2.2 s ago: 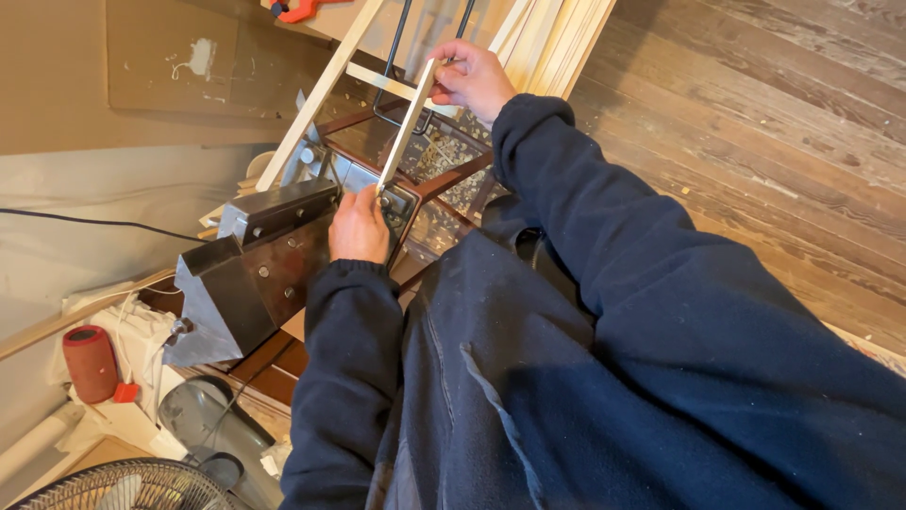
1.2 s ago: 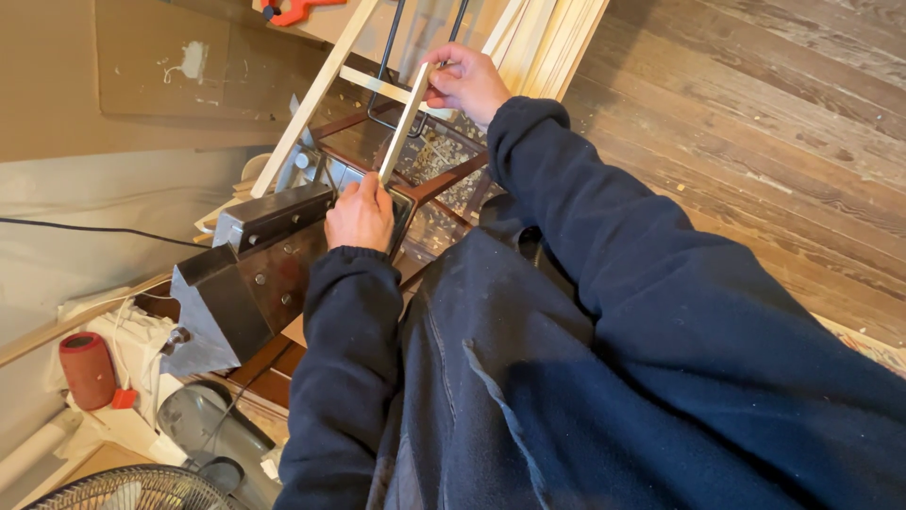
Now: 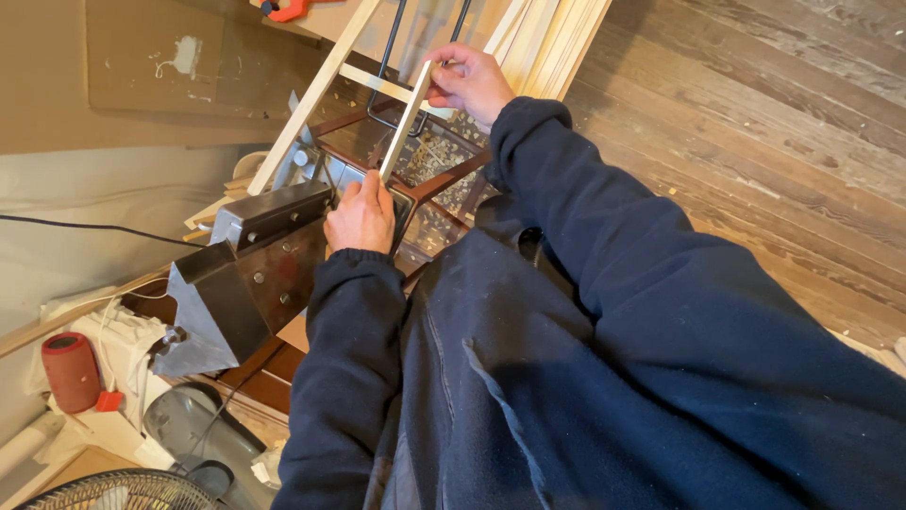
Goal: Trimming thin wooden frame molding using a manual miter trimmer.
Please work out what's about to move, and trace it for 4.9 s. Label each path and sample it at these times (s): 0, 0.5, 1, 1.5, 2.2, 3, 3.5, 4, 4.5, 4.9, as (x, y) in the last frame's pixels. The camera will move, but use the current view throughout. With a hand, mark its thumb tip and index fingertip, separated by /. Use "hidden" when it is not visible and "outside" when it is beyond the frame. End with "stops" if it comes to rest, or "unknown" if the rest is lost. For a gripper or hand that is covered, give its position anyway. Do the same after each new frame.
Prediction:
short wooden molding strip: (406, 122) (408, 125) (413, 129) (421, 137) (474, 164) (472, 196) (470, 203) (472, 204) hidden hidden
left hand: (382, 186)/(377, 180) (384, 189)/(379, 186) (387, 192)/(381, 186) (397, 201)/(388, 187) (456, 224)/(440, 211) (462, 221)/(455, 218) (457, 228)/(450, 223) (451, 235)/(447, 227) (480, 224)/(476, 216) (476, 223)/(473, 214)
right hand: (435, 69)/(426, 61) (435, 78)/(424, 67) (441, 84)/(432, 72) (452, 93)/(443, 82) (521, 134)/(522, 109) (476, 209)/(483, 184) (479, 210)/(483, 193) (484, 212)/(506, 186) (471, 211)/(489, 189) (472, 211)/(480, 194)

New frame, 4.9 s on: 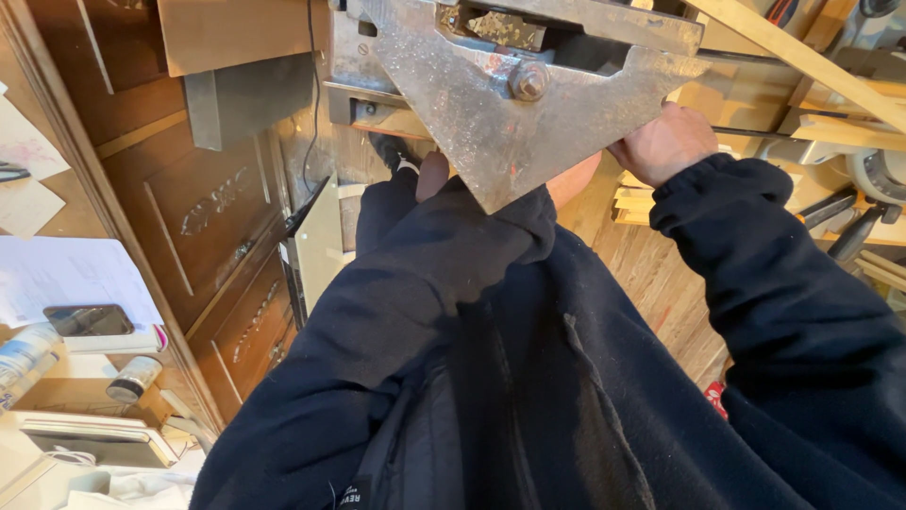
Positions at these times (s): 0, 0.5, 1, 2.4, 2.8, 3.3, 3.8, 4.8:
left hand: (586, 146)/(585, 126) (589, 146)/(589, 128) (585, 148)/(583, 131) (579, 128)/(577, 101) (594, 123)/(596, 92) (578, 127)/(572, 105) (576, 128)/(568, 105) (581, 133)/(574, 113)
right hand: (602, 138)/(616, 124) (601, 137)/(613, 120) (600, 137)/(608, 117) (604, 138)/(603, 116) (615, 141)/(636, 130) (621, 140)/(623, 119) stops

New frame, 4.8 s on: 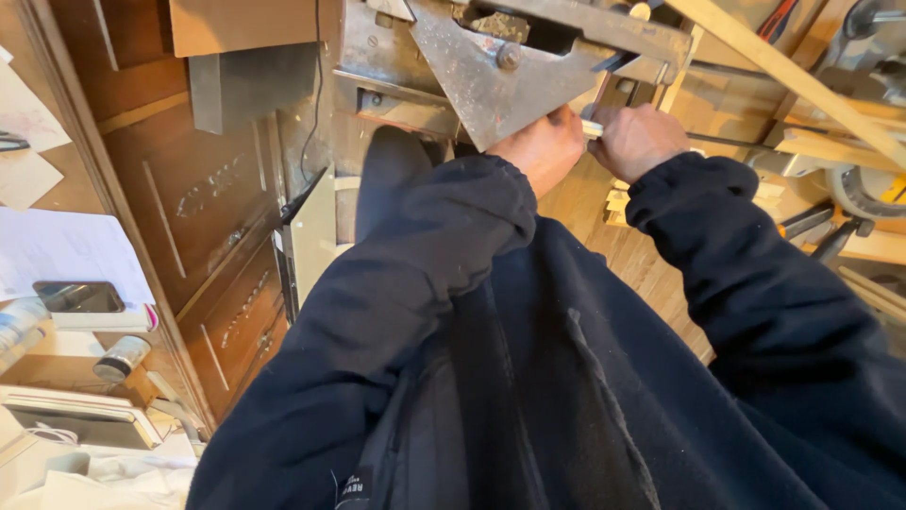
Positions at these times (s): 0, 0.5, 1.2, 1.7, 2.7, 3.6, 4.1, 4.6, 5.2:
left hand: (552, 134)/(546, 115) (555, 137)/(548, 119) (554, 132)/(550, 115) (548, 129)/(549, 99) (553, 133)/(552, 103) (537, 125)/(533, 115) (555, 136)/(550, 124) (558, 140)/(551, 133) (542, 158)/(535, 151)
right hand: (590, 147)/(595, 125) (591, 147)/(588, 122) (590, 145)/(592, 124) (589, 145)/(600, 128) (596, 146)/(599, 123) (593, 146)/(589, 121) (597, 151)/(588, 123) (574, 155)/(579, 121) (577, 150)/(595, 145)

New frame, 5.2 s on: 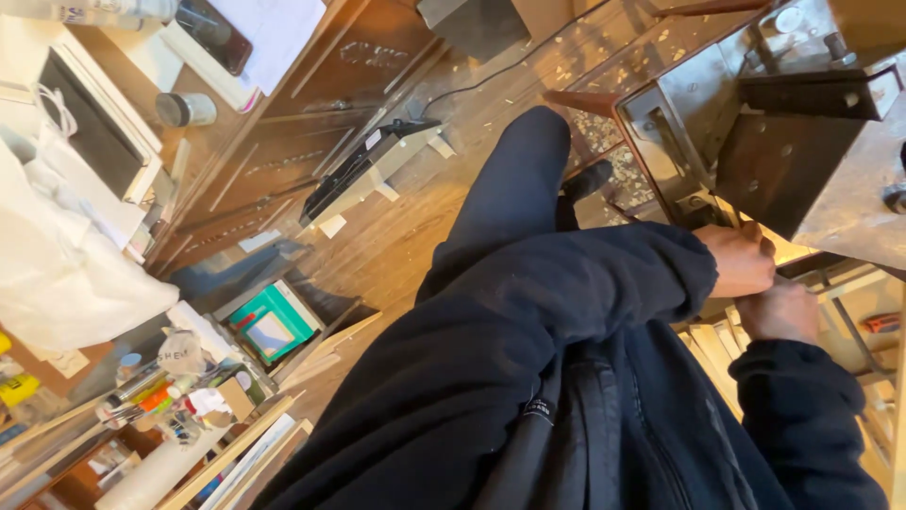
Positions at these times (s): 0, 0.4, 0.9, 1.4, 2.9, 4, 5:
short wooden molding strip: hidden hidden hidden hidden (676, 356) (677, 364) (708, 321)
small wooden offcut: hidden hidden hidden hidden hidden (686, 355) (624, 323)
left hand: (744, 272)/(739, 262) (749, 283)/(744, 270) (775, 278)/(768, 276) (775, 280)/(772, 278) (723, 237)/(717, 230) (719, 350)/(709, 347) (691, 345)/(673, 336)
right hand: (741, 282)/(753, 288) (741, 295)/(761, 299) (768, 289)/(789, 296) (764, 289)/(788, 294) (643, 340)/(638, 350) (653, 345)/(644, 345) (649, 353)/(669, 367)

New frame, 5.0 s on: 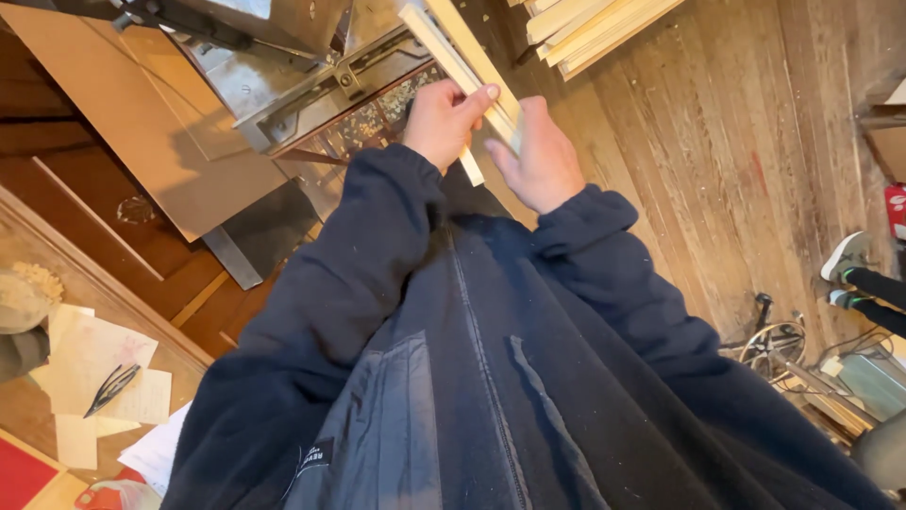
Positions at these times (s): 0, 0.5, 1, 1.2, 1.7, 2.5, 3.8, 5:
short wooden molding strip: (460, 74) (509, 108) (377, 166) (373, 158) (393, 108) (392, 107) (304, 193) (289, 236)
short wooden molding strip: (478, 60) (526, 123) (624, 28) outside outside outside hidden hidden
small wooden offcut: (469, 163) (470, 155) (403, 240) (412, 225) (439, 171) (439, 167) (371, 221) (347, 248)
long wooden molding strip: hidden hidden hidden hidden hidden outside (377, 62) (212, 277)
left hand: (494, 88)/(492, 102) (507, 78)/(509, 91) (406, 170)/(411, 157) (400, 161)/(403, 147) (417, 105)/(416, 91) (415, 105)/(415, 94) (319, 171)/(324, 178) (285, 218)/(295, 208)
right hand: (493, 144)/(519, 114) (542, 135)/(525, 132) (600, 33)/(595, 26) outside outside outside outside (349, 195)/(358, 207)

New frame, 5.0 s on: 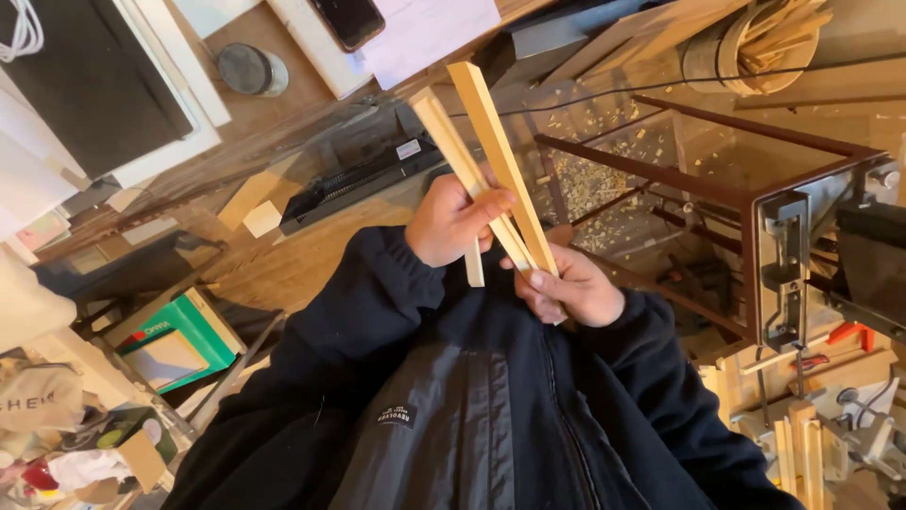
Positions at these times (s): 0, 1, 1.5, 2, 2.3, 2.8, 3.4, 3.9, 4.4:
short wooden molding strip: (474, 181) (491, 169) (498, 142) (500, 144) (507, 149) (521, 157) (483, 128) (442, 137) (473, 144)
small wooden offcut: (474, 262) hidden hidden hidden (443, 202) (454, 195) (448, 172) (420, 180) (459, 201)
long wooden molding strip: (510, 184) (548, 154) (561, 129) (562, 129) (576, 135) (580, 134) (602, 169) (576, 175) (577, 166)
left hand: (508, 195)/(513, 200) (337, 12)/(334, 2) unknown
right hand: (537, 272)/(508, 261) (542, 244)/(517, 238) (549, 229)/(523, 226) (554, 229)/(529, 224) (559, 231)/(534, 227) (571, 232)/(536, 225) (595, 235)/(555, 230) (582, 230)/(585, 233) (569, 231)/(565, 243)

